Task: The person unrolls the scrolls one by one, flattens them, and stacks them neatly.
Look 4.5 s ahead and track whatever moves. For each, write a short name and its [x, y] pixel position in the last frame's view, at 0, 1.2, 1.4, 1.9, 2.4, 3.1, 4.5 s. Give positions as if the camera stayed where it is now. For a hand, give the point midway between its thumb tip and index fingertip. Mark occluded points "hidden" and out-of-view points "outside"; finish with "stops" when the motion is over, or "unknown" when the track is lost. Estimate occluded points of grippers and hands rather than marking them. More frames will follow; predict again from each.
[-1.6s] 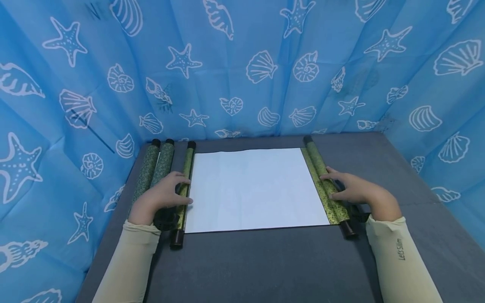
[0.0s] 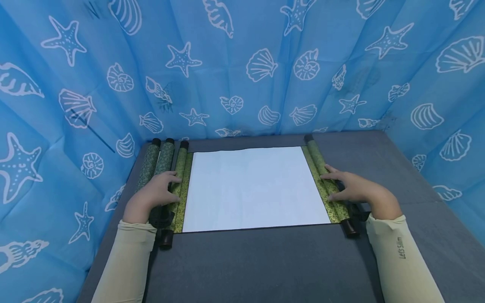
left hand: [185, 189] [182, 189] [181, 188] [179, 187] [181, 187] [183, 187] [170, 185]
right hand: [327, 189] [331, 188] [332, 188] [333, 187] [331, 187] [329, 187] [311, 175]

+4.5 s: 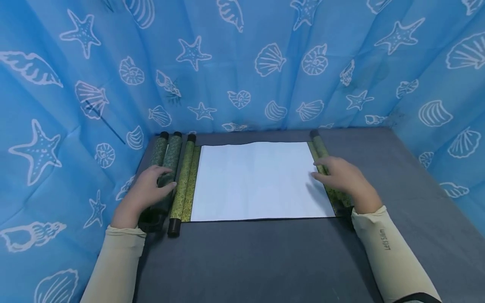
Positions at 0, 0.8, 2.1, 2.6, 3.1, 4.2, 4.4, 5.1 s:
left hand: [178, 177] [164, 183] [149, 192] [150, 195] [150, 196] [150, 195] [151, 195] [149, 191]
right hand: [317, 170] [287, 167] [247, 176] [231, 182] [216, 188] [176, 195] [173, 194] [162, 190]

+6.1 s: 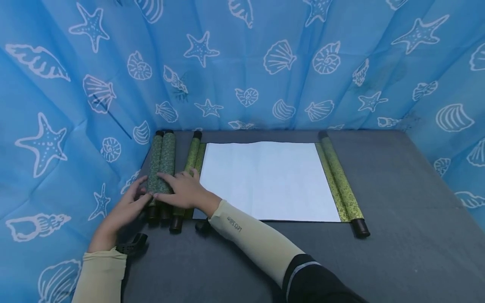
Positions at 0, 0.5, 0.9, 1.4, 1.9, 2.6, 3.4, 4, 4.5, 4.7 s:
dark green scroll with white paper: [161, 172] [159, 162] [175, 154] [202, 155] [223, 159] [251, 167] [253, 170] [253, 172] stops
left hand: [155, 183] [158, 179] [175, 175] [203, 176] [230, 179] [258, 187] [256, 181] stops
right hand: [160, 184] [164, 178] [182, 171] [208, 164] [236, 165] [257, 177] [264, 172] [262, 175] [268, 170] [269, 169]

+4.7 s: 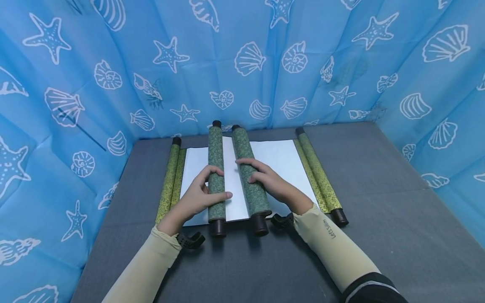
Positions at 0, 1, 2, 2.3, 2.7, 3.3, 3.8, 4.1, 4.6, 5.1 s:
left hand: [231, 183] [224, 174] [221, 171] [218, 169] [218, 170] [214, 171] [215, 177] [216, 175] [212, 168] [209, 167]
right hand: [247, 169] [249, 164] [252, 160] [255, 158] [254, 160] [259, 157] [257, 160] [258, 160] [261, 156] [267, 154]

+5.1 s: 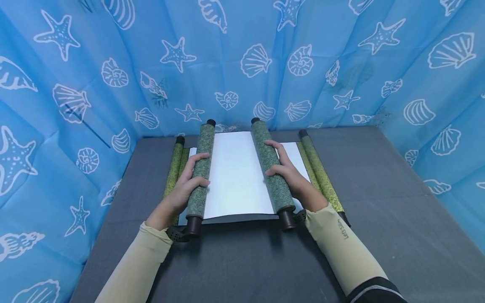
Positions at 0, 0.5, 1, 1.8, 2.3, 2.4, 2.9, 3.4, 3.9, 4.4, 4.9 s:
dark green scroll with white paper: [236, 170] [236, 169] [237, 167] [237, 165] [237, 163] [237, 163] [238, 162] [238, 161] [239, 159] stops
left hand: [213, 167] [210, 165] [207, 167] [202, 161] [200, 162] [200, 162] [202, 163] [194, 157] [188, 155] [196, 160] [194, 160]
right hand: [271, 156] [273, 153] [274, 152] [282, 146] [284, 148] [285, 149] [284, 152] [287, 149] [293, 144] [289, 148] [293, 146]

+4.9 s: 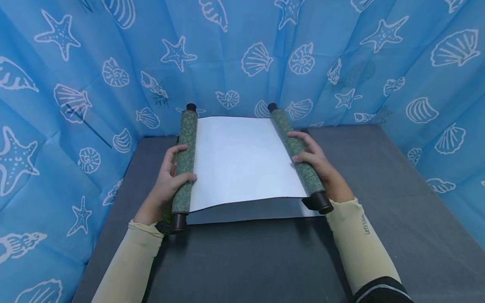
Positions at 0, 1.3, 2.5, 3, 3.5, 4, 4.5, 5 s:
left hand: [195, 159] [186, 156] [184, 154] [179, 152] [176, 150] [180, 155] [180, 155] [177, 152]
right hand: [295, 145] [302, 141] [301, 142] [311, 139] [309, 138] [313, 138] [321, 133] [322, 134]

